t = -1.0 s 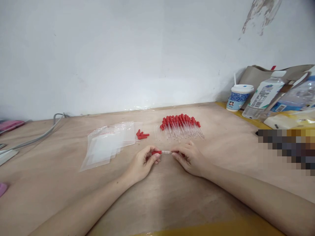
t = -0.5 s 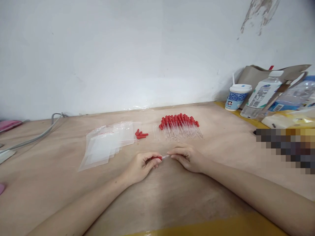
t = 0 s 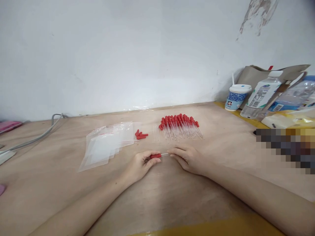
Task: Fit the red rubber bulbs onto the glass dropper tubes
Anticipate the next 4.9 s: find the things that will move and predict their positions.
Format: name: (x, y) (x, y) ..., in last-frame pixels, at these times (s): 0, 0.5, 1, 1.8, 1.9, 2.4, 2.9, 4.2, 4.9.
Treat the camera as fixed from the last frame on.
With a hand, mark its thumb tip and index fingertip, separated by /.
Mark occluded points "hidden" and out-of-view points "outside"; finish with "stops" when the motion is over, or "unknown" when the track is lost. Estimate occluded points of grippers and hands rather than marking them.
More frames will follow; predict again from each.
red rubber bulb: (156, 156) (156, 158) (155, 158) (177, 113) (177, 114) (175, 116) (177, 116) hidden hidden
glass dropper tube: (166, 154) (166, 156) (166, 157) (180, 121) (181, 121) (178, 124) (180, 123) hidden hidden
glass dropper tube: hidden hidden hidden hidden hidden hidden hidden (172, 135) (171, 142)
left hand: (159, 160)/(161, 155) (159, 160)/(160, 159) (159, 161)/(161, 159) (153, 154)/(154, 154) (153, 154)/(154, 155) (154, 155)/(154, 154) (153, 154)/(154, 154) (153, 155)/(154, 155) (143, 137)/(143, 138)
right hand: (174, 156)/(169, 156) (173, 156)/(170, 158) (170, 157)/(169, 161) (180, 121)/(181, 125) (180, 121)/(181, 125) (179, 124)/(178, 126) (179, 123)/(181, 123) (172, 135)/(173, 137) (179, 147)/(174, 145)

